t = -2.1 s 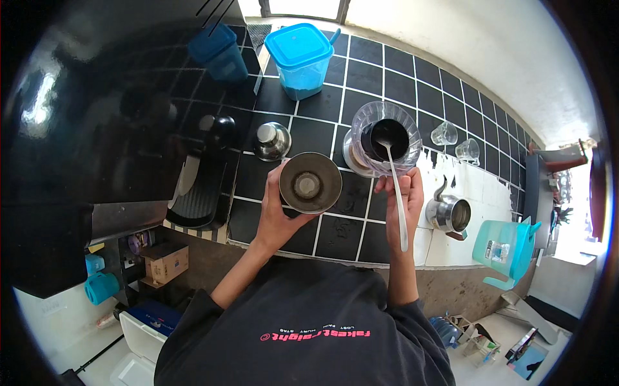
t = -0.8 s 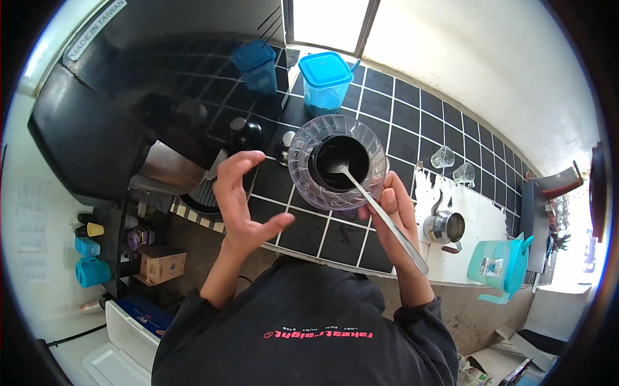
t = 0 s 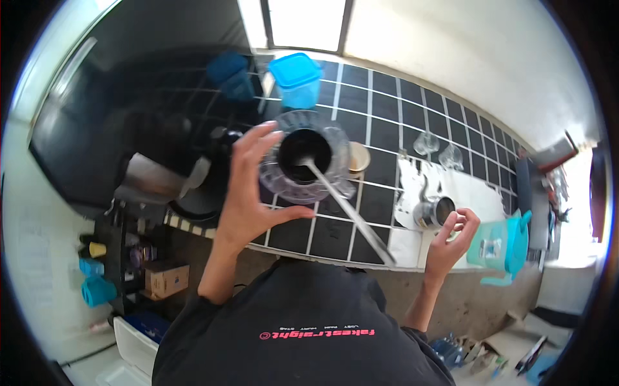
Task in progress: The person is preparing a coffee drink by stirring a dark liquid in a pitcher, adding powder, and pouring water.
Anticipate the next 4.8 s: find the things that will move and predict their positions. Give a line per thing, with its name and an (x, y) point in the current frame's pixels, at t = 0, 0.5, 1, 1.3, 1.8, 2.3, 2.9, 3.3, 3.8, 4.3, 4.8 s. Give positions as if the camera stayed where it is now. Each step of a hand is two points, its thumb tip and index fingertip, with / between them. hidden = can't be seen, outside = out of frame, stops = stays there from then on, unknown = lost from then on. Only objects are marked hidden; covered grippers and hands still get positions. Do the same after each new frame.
long metal spoon: (346, 207) (346, 221) (263, 141) (265, 133) (274, 132) (262, 132) (259, 119) (263, 110) (264, 113) (262, 124) (272, 128)
steel gooseneck kettle: (435, 212) (430, 211) (419, 205) (442, 182) (421, 167) (420, 162) (419, 161) (419, 161) (427, 162) (436, 171) (438, 172)
left hand: (313, 213)/(279, 132) (335, 228)/(364, 195) (282, 145)/(285, 134) (281, 132)/(281, 123) (287, 131)/(285, 123) (279, 134)/(275, 128) (278, 127)/(268, 124) (282, 119)/(269, 121) (280, 120)/(267, 122) (281, 130)/(273, 126) (289, 135)/(290, 116)
right hand: (452, 214)/(457, 211) (441, 224)/(436, 231) (437, 217)/(439, 212) (480, 202)/(468, 181) (451, 179)/(463, 191) (446, 174)/(464, 186) (444, 177)/(460, 157) (442, 179)/(457, 161) (450, 181)/(471, 159) (458, 195)/(486, 166) (461, 197)/(486, 170)

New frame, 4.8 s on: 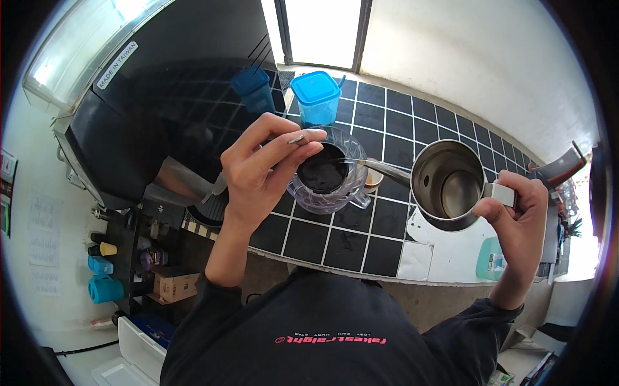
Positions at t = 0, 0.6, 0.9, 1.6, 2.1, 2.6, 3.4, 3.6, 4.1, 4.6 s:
long metal spoon: (301, 141) (309, 148) (311, 152) (320, 155) (322, 154) (302, 141) (283, 165) (279, 161) (351, 171) (356, 183)
steel gooseneck kettle: (448, 184) (449, 184) (449, 186) (449, 184) (446, 181) (446, 191) (431, 218) (425, 220) (425, 220) hidden
left hand: (317, 148)/(319, 130) (324, 152)/(324, 139) (323, 155)/(326, 145) (327, 158)/(328, 149) (325, 156)/(327, 148) (318, 152)/(321, 145) (295, 165)/(303, 153) (294, 160)/(300, 147) (333, 174)/(334, 151) (328, 218)/(270, 151)
right hand: (469, 207)/(492, 183) (468, 204)/(491, 185) (471, 210)/(496, 185) (470, 204)/(491, 182) (470, 197)/(494, 173) (475, 203)/(471, 191) (445, 234)/(444, 236) (465, 234)/(475, 228) (353, 223)/(356, 142) (340, 196)/(345, 178)

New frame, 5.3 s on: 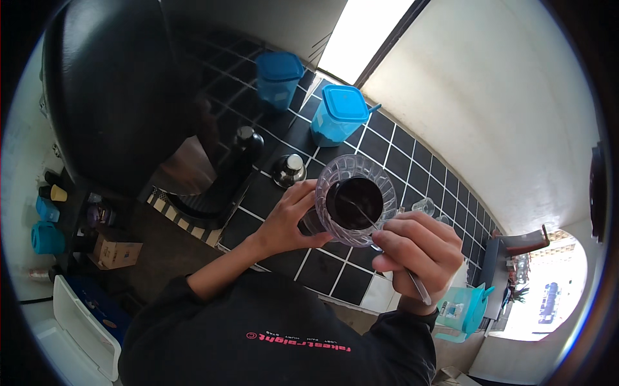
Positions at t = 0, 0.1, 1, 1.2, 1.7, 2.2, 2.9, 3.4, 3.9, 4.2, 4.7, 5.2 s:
long metal spoon: (387, 240) (386, 235) (386, 235) (392, 235) (395, 229) (395, 229) (394, 221) (393, 227) (399, 214) stops
right hand: (359, 262)/(384, 238) (358, 258)/(382, 235) (356, 257)/(380, 235) (364, 266)/(389, 237) (368, 255)/(391, 232) (363, 252)/(388, 232) (365, 233)/(390, 229) (366, 229)/(387, 226) (372, 216)/(391, 216) (374, 211)/(394, 212) stops

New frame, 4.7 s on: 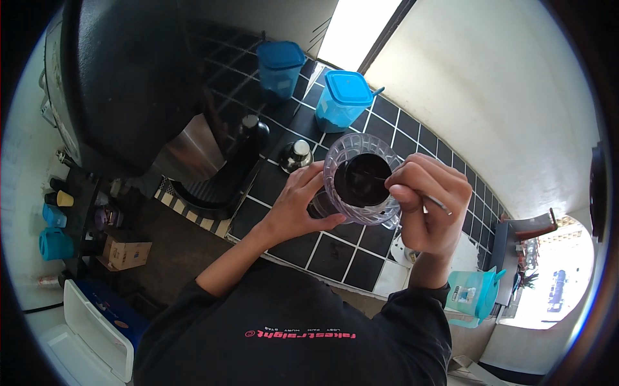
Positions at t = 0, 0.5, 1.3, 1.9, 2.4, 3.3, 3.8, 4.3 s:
long metal spoon: (407, 187) (411, 188) (408, 222) (396, 219) (402, 216) (403, 221) (406, 228) (389, 223)
left hand: (342, 220)/(335, 170) (336, 221)/(332, 168) (328, 222)/(322, 165) (320, 220)/(320, 177) (321, 217)/(315, 170) (322, 219)/(313, 168) (323, 219)/(311, 166) (320, 221)/(315, 177)
right hand: (381, 188)/(398, 186) (383, 186)/(399, 186) (386, 223)/(404, 212) (381, 232)/(395, 220) (382, 231)/(401, 217) (381, 230)/(399, 218) (382, 239)/(403, 228) (372, 236)/(388, 222)

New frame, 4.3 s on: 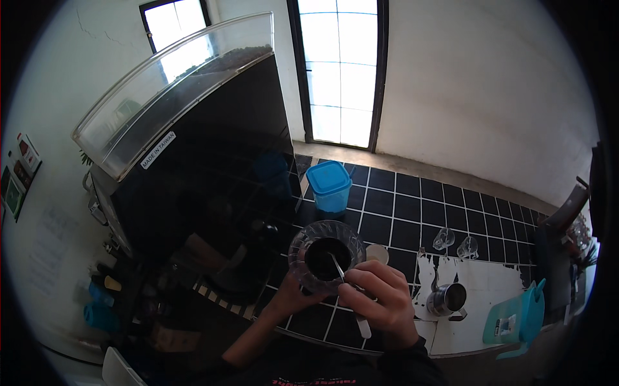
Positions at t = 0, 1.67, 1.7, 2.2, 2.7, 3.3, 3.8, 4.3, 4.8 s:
long metal spoon: (348, 287) (350, 286) (350, 285) (349, 284) (353, 281) stops
left hand: (327, 296)/(318, 260) (325, 298)/(305, 249) (326, 297)/(306, 250) (324, 296)/(309, 254) (325, 294)/(312, 258) (326, 294)/(312, 256) (327, 292)/(315, 259) (326, 292)/(308, 250) (324, 294)/(305, 249)
right hand: (340, 300)/(340, 286) (342, 295)/(339, 281) (342, 295)/(338, 280) (341, 295)/(343, 282) (348, 288)/(347, 278) (342, 286)/(346, 277) (337, 287)/(342, 277) (348, 283)/(348, 274) (346, 286)/(345, 274)

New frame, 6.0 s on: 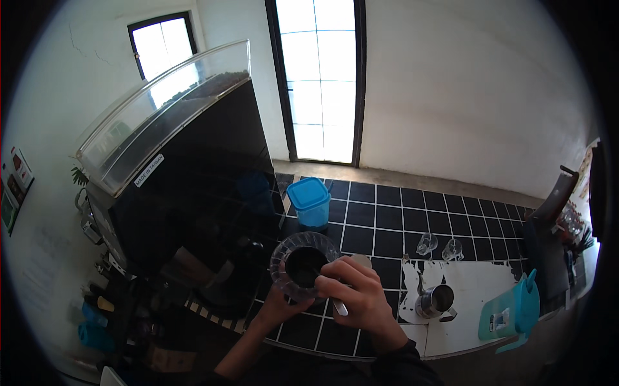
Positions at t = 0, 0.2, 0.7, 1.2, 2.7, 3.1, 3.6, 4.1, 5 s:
right hand: (325, 295)/(319, 284) (323, 295)/(317, 283) (325, 294)/(321, 278) (323, 296)/(319, 280) (320, 300)/(322, 286) (322, 300)/(319, 287) (321, 302)/(319, 287) (323, 297)/(321, 282) (316, 306)/(317, 292)

